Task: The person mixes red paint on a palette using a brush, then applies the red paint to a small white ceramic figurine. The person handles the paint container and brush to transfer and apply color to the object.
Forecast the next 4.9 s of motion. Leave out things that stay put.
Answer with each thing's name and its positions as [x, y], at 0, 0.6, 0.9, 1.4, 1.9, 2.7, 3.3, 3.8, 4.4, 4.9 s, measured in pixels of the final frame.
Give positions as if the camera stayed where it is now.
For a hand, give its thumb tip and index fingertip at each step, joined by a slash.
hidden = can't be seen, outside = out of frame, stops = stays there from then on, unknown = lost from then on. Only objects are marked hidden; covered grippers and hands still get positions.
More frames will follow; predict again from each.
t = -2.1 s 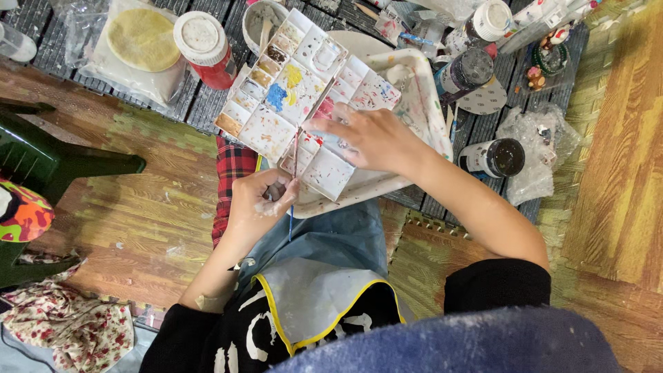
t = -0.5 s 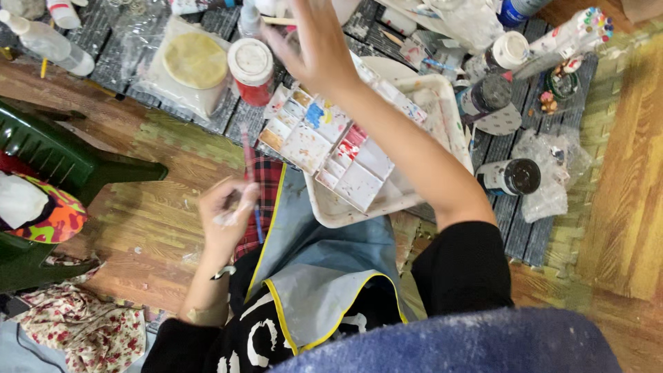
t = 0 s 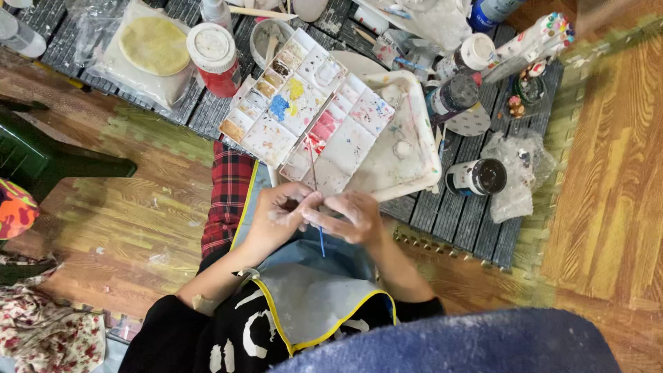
thin blue-handled paintbrush: [316, 197] [361, 171] [362, 173] [362, 171] [360, 171] [358, 171] [367, 171] [354, 168] [359, 166] [358, 165]
white folding paint palette: [308, 116] [322, 114] [323, 112] [322, 112] [317, 117] stops
left hand: [317, 198]/[317, 204] [322, 220]/[316, 195] [319, 220]/[314, 195] [320, 218]/[313, 197] stops
right hand: [317, 215]/[307, 213] [384, 178]/[364, 174] [380, 177]/[362, 175] [380, 175]/[363, 174] [375, 177]/[362, 174] [373, 174]/[361, 172] [384, 174]/[371, 173] [370, 172]/[359, 170] stops

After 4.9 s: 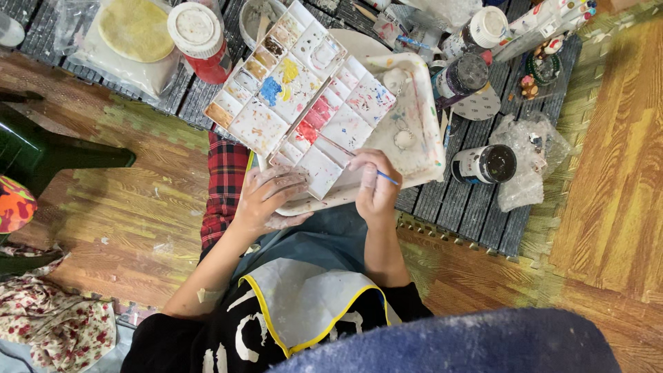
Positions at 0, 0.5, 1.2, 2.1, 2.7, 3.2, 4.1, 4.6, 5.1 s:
thin blue-handled paintbrush: [353, 156] [359, 155] [352, 140] [355, 143] [358, 145] [351, 147] [350, 144] [347, 146] [357, 142]
right hand: [368, 160]/[357, 160] [369, 155]/[357, 155] [362, 138]/[357, 139] [372, 143]/[361, 143] [373, 143]/[360, 142] [362, 144]/[352, 143] [364, 143]/[354, 143] [357, 144]/[350, 142] [369, 141]/[360, 141]

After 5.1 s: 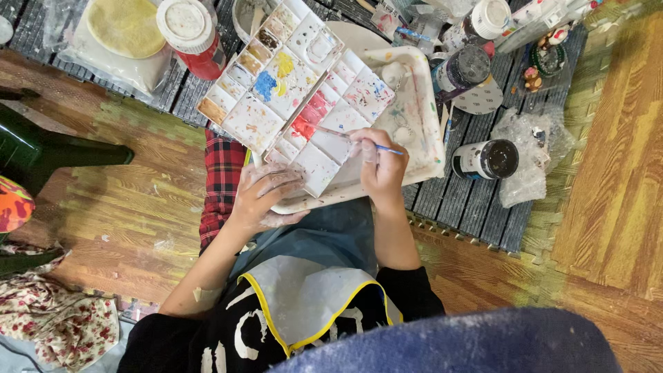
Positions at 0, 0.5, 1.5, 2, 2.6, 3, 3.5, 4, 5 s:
right hand: [367, 138]/[358, 137] [368, 141]/[356, 140] [363, 142]/[354, 142] [362, 146]/[353, 144] [367, 144]/[356, 140] [361, 145]/[351, 143] [360, 149]/[349, 146] [362, 144]/[351, 142] [365, 145]/[356, 144]

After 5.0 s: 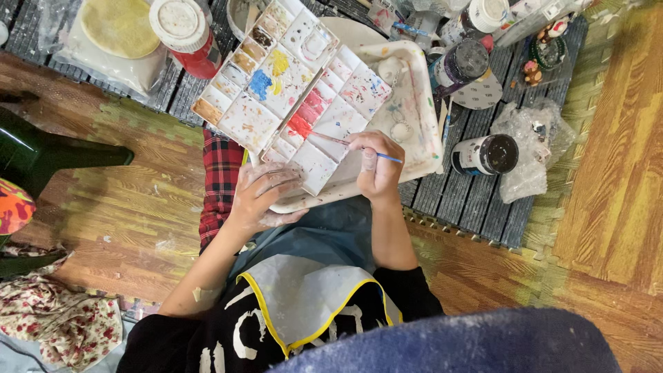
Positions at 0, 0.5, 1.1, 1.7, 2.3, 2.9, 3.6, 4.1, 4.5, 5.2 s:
right hand: [362, 143]/[353, 142] [358, 145]/[350, 142] [358, 148]/[352, 146] [355, 149]/[351, 147] [360, 148]/[355, 145] [361, 149]/[354, 147] [371, 161]/[371, 152] [367, 162]/[368, 155] [364, 164]/[366, 160] [373, 169]/[363, 166]

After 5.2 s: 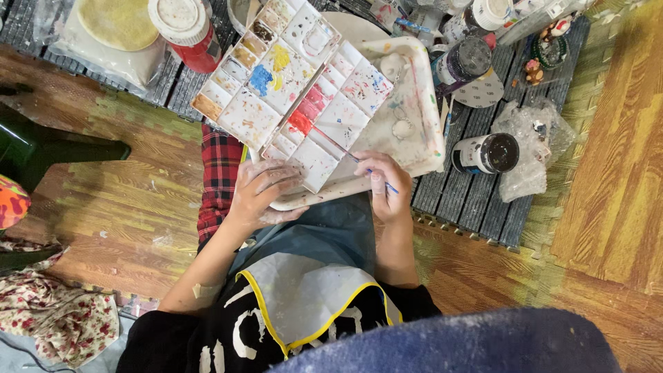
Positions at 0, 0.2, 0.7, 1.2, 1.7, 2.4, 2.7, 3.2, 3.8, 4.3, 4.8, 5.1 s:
thin blue-handled paintbrush: [351, 156] [350, 158] [436, 186] [359, 106] [304, 76] [298, 136] [300, 140] [285, 144] [313, 144] [327, 174] [439, 100] [431, 142]
white folding paint palette: [293, 92] [293, 93] [296, 106] stops
red paint jar: [194, 46] [194, 46] [194, 46] [198, 56] [152, 139] [236, 195] [231, 215] [223, 219] [236, 220] [244, 215] [241, 199] [219, 187]
white paint jar lid: [178, 15] [178, 15] [178, 15] [188, 28] [155, 120] [268, 192] [270, 201] [268, 205] [286, 201] [297, 207] [362, 121] [355, 122]
left hand: [305, 202]/[296, 182] [303, 202]/[296, 182] [292, 216]/[277, 187] [232, 70]/[176, 35] [191, 126]/[129, 100] [244, 222]/[246, 177] [231, 242]/[257, 211] [214, 228]/[252, 203] [231, 217]/[270, 203] [244, 206]/[275, 202] [237, 229]/[255, 176] [241, 181]/[197, 153]
right hand: [374, 169]/[365, 166] [369, 172]/[364, 164] [444, 192]/[429, 171] [344, 156]/[366, 153] [252, 158]/[288, 130] [264, 219]/[289, 188] [264, 235]/[283, 193] [282, 219]/[293, 211] [287, 217]/[294, 175] [309, 224]/[304, 216] [350, 144]/[387, 121] [451, 166]/[426, 144]

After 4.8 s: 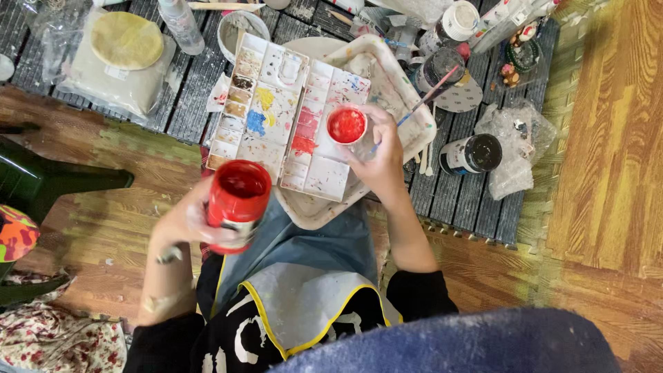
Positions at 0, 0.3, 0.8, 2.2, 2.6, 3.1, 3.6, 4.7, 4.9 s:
thin blue-handled paintbrush: [420, 104] [414, 142] [304, 197] [335, 149] [353, 145] [310, 171] [318, 170] [355, 152] [351, 152]
red paint jar: [236, 205] [218, 191] [194, 163] [192, 157] [212, 165] [209, 161] [208, 159] [241, 181] [243, 181]
left hand: [234, 236]/[249, 185] [236, 188]/[193, 162] [207, 158]/[170, 146] [206, 160]/[170, 136] [226, 175]/[193, 142] [220, 173]/[213, 145] [219, 176]/[214, 145] [245, 191]/[231, 160] [247, 191]/[231, 161]
right hand: [339, 149]/[372, 126] [434, 164]/[410, 146] [336, 205]/[345, 198] [374, 147]/[374, 146] [388, 147]/[390, 142] [333, 176]/[341, 169] [344, 173]/[351, 166] [371, 157]/[375, 153] [369, 156]/[373, 152]

